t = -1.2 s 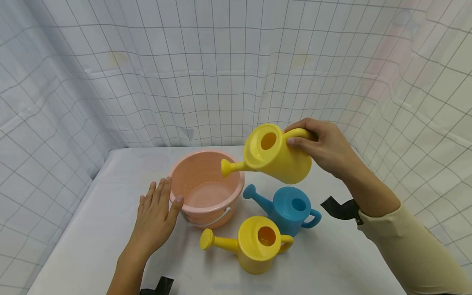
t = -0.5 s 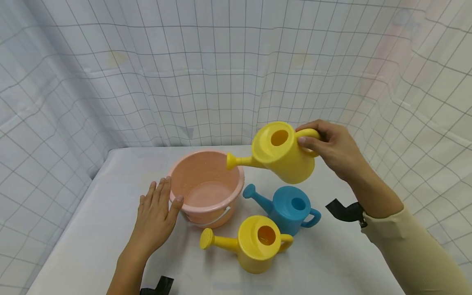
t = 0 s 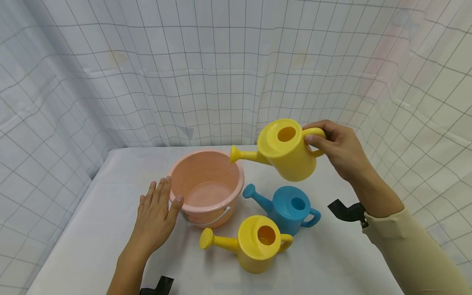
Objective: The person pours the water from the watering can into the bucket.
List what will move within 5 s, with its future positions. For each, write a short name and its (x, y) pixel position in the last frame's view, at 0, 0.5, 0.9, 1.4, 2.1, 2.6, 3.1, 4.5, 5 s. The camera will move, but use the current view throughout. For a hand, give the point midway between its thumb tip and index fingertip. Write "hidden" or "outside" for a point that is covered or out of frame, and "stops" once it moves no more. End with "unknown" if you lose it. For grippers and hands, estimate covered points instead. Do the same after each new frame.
yellow plastic watering can: (288, 151) (292, 150) (293, 149) (294, 153) (293, 157) (290, 160) (287, 163) (282, 173) (281, 174)
right hand: (297, 134) (303, 134) (305, 136) (306, 141) (304, 148) (300, 151) (297, 156) (291, 168) (291, 170)

